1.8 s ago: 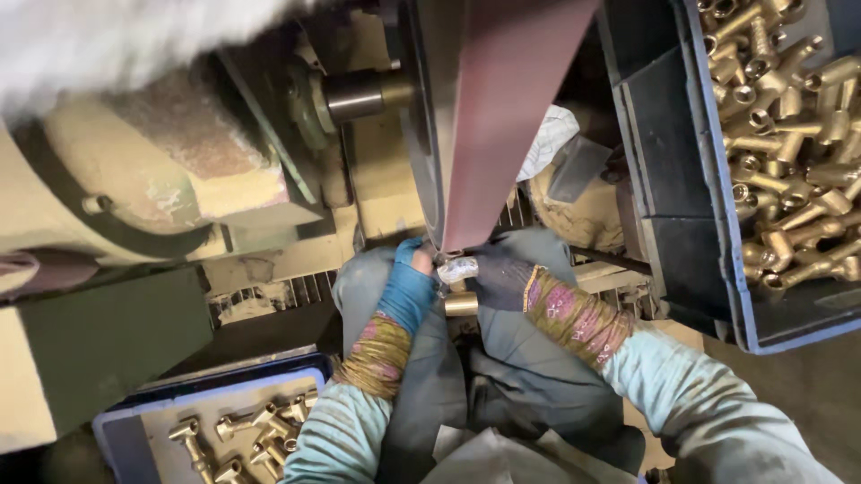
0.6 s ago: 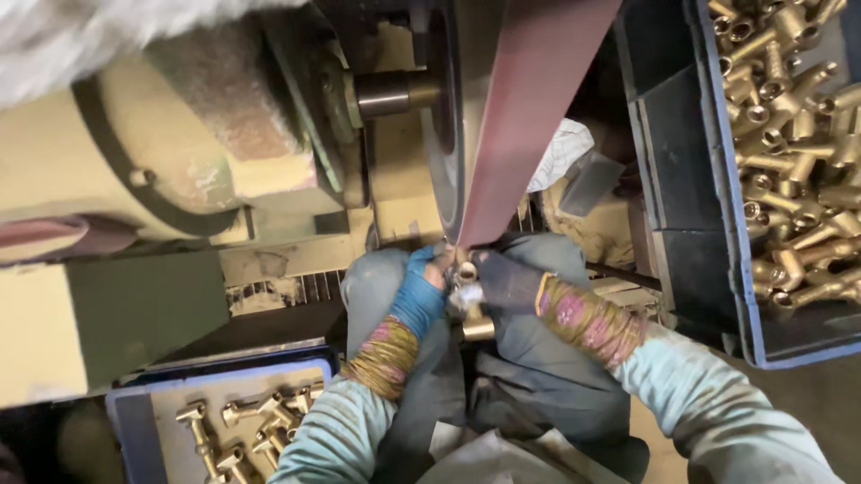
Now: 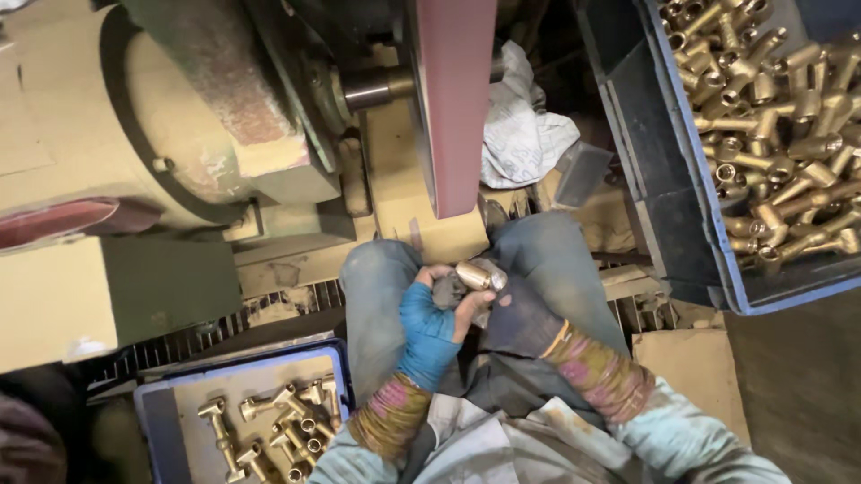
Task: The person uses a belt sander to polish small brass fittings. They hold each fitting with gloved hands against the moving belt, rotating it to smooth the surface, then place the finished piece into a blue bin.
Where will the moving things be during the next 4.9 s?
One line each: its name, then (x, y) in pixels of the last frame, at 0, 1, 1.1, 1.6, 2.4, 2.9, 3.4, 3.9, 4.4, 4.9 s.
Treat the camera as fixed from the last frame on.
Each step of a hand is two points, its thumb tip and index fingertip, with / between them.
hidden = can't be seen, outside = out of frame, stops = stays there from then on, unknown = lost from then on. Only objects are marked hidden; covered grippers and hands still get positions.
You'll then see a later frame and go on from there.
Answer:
brass fitting with T-shaped ends: (480, 282) (457, 271) (456, 264) (465, 261) (458, 272) (472, 293) (516, 256) (496, 195) (501, 202) (511, 211)
small grey cloth pad: (448, 289) hidden hidden (441, 238) (445, 246) (448, 252) (444, 280) (465, 267) (464, 276) (462, 286)
left hand: (486, 293)/(459, 272) (439, 239)/(449, 236) (442, 242)/(449, 235) (453, 240)/(452, 226) (439, 249)/(445, 243) (451, 260)/(454, 242) (470, 296)/(462, 272) (476, 237)/(471, 240) (472, 236)/(473, 235) (474, 238)/(469, 245)
right hand: (464, 313)/(455, 278) (439, 260)/(433, 253) (438, 251)/(432, 250) (450, 283)/(441, 265) (441, 247)/(432, 245) (474, 310)/(466, 284) (513, 272)/(519, 239) (484, 207)/(497, 188) (473, 197)/(482, 176) (493, 236)/(500, 210)

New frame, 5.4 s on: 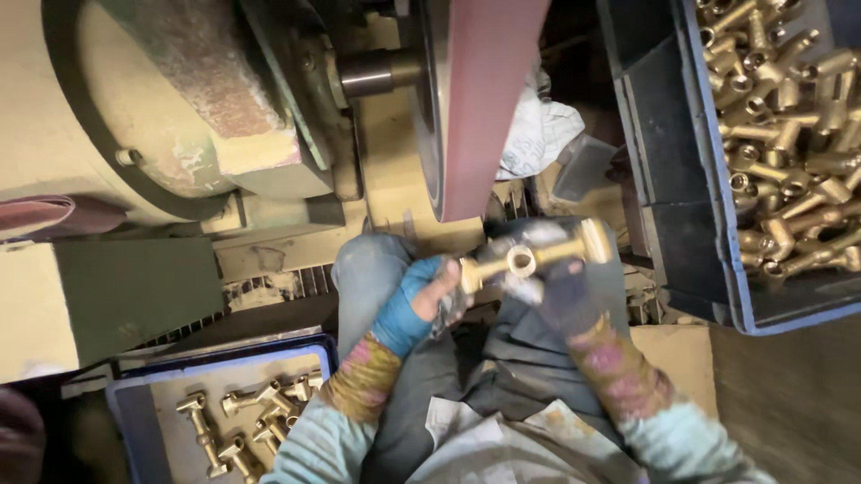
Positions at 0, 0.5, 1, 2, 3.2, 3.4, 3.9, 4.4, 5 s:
brass fitting with T-shaped ends: (523, 261) (489, 187) (503, 208) (509, 362) (501, 189) (503, 195) (508, 212) (524, 257) (497, 191)
small grey cloth pad: (451, 304) (453, 262) (453, 270) (455, 289) hidden hidden hidden (448, 261) (456, 267)
left hand: (459, 266)/(469, 273) (466, 233)/(463, 240) (467, 239)/(468, 246) (471, 319)/(470, 281) (468, 234)/(464, 244) (469, 236)/(465, 244) (469, 232)/(461, 248) (478, 287)/(463, 258) (475, 241)/(470, 241)
right hand: (546, 262)/(531, 237) (483, 202)/(500, 178) (477, 206)/(489, 186) (531, 347)/(501, 329) (486, 206)/(498, 187) (474, 198)/(485, 179) (494, 237)/(500, 220) (506, 277)/(509, 257) (492, 210)/(500, 195)

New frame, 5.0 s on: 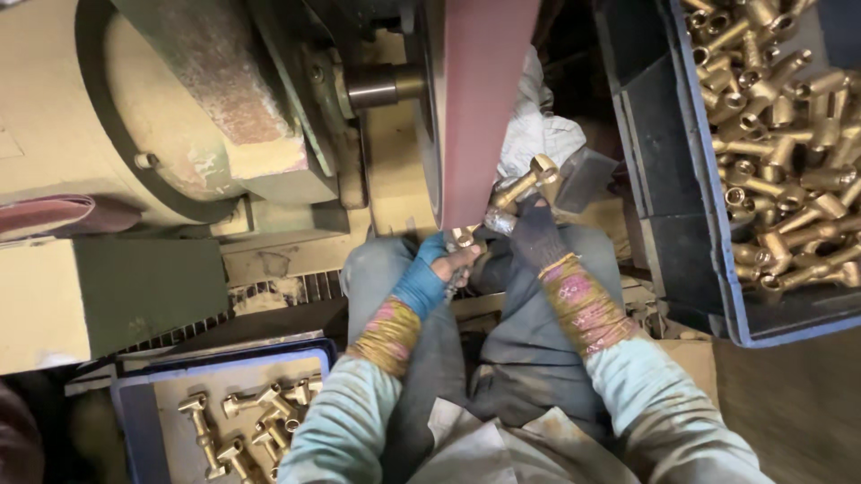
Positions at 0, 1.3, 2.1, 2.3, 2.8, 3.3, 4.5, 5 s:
brass fitting with T-shaped ends: (500, 202) (511, 224) (280, 414) hidden hidden hidden hidden hidden
left hand: (477, 250)/(472, 250) (474, 244)/(469, 252) (262, 380)/(247, 358) (295, 358)/(274, 340) (352, 300)/(331, 273) (342, 286)/(326, 261) (464, 285)/(456, 254) (461, 247)/(460, 242)
right hand: (494, 220)/(504, 206) (495, 255)/(501, 232) (505, 321)/(513, 291) (513, 323)/(518, 297) (734, 173)/(755, 166) (746, 101)/(752, 94) (468, 320)/(461, 282) (456, 303)/(453, 275)

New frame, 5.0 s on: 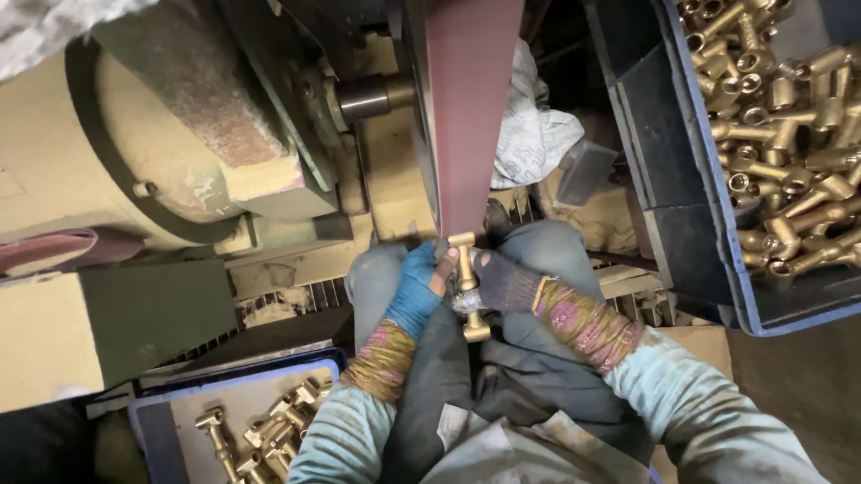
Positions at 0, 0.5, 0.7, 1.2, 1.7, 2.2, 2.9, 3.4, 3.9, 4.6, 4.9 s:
brass fitting with T-shaped ends: (468, 286) (463, 274) (461, 278) (460, 287) (466, 287) (468, 279) (462, 290) (467, 291) (490, 313) (466, 286) (466, 286)
left hand: (456, 250)/(456, 246) (456, 252)/(446, 241) (452, 253)/(445, 242) (449, 245)/(453, 245) (446, 252)/(456, 250) (454, 254)/(452, 246) (442, 253)/(449, 250) (449, 261)/(452, 250) (477, 310)/(454, 282) (445, 251)/(452, 253) (447, 258)/(454, 248)
right hand: (455, 307)/(450, 278) (444, 291)/(441, 257) (440, 294)/(437, 262) (444, 292)/(442, 264) (451, 267)/(441, 262) (453, 300)/(446, 278) (444, 296)/(440, 278) (457, 307)/(450, 275) (493, 306)/(489, 283) (462, 299)/(451, 285) (459, 285)/(448, 276)

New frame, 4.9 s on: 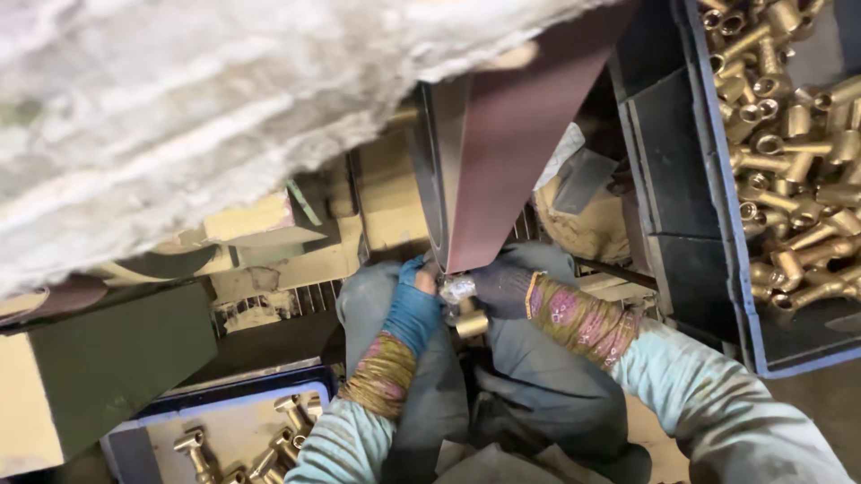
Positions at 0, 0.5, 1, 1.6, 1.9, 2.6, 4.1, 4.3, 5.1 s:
brass fitting with T-shaped ends: (464, 300) (466, 299) (460, 305) (471, 306) (483, 350) (479, 373) (459, 304) stops
small grey cloth pad: hidden hidden hidden hidden (393, 316) (434, 341) hidden hidden hidden
left hand: (445, 268)/(452, 257) (452, 281)/(451, 260) (446, 266)/(448, 263) (453, 267)/(458, 261) (408, 332)/(412, 308) (463, 366)/(449, 319) (439, 261)/(447, 258) (441, 255)/(451, 255) (443, 264)/(445, 262)
right hand: (458, 301)/(446, 290) (458, 330)/(451, 312) (450, 319)/(440, 304) (458, 316)/(449, 301) (493, 364)/(478, 329) (462, 405)/(457, 349) (442, 301)/(437, 286) (446, 312)/(442, 294) (448, 320)/(438, 293)

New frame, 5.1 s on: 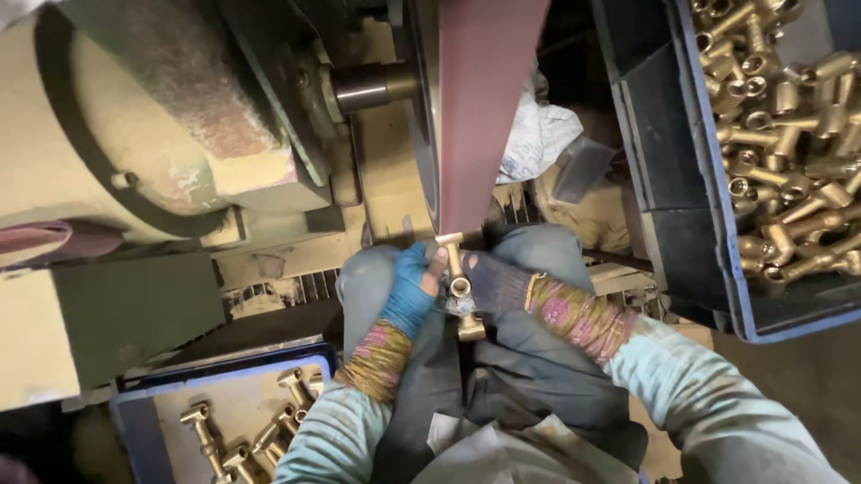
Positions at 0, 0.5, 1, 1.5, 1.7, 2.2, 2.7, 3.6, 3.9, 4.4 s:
brass fitting with T-shaped ends: (460, 286) (463, 283) (478, 311) (470, 280) (468, 282) (466, 280) (466, 275) (458, 285) (471, 305) (528, 267)
small grey cloth pad: hidden hidden (441, 315) hidden hidden hidden (442, 252) (444, 259) (445, 261) (453, 294)
left hand: (444, 251)/(446, 250) (444, 251)/(448, 250) (484, 321)/(454, 293) (455, 252)/(455, 242) (450, 246)/(454, 244) (448, 256)/(454, 246) (454, 256)/(451, 251) (440, 252)/(445, 246) (448, 271)/(451, 257) (480, 306)/(477, 281)
right hand: (449, 302)/(439, 277) (449, 292)/(437, 262) (477, 352)/(466, 304) (460, 297)/(449, 269) (458, 297)/(449, 275) (456, 283)/(439, 261) (455, 302)/(447, 275) (446, 279)/(436, 264) (467, 326)/(461, 289) (510, 286)/(528, 251)

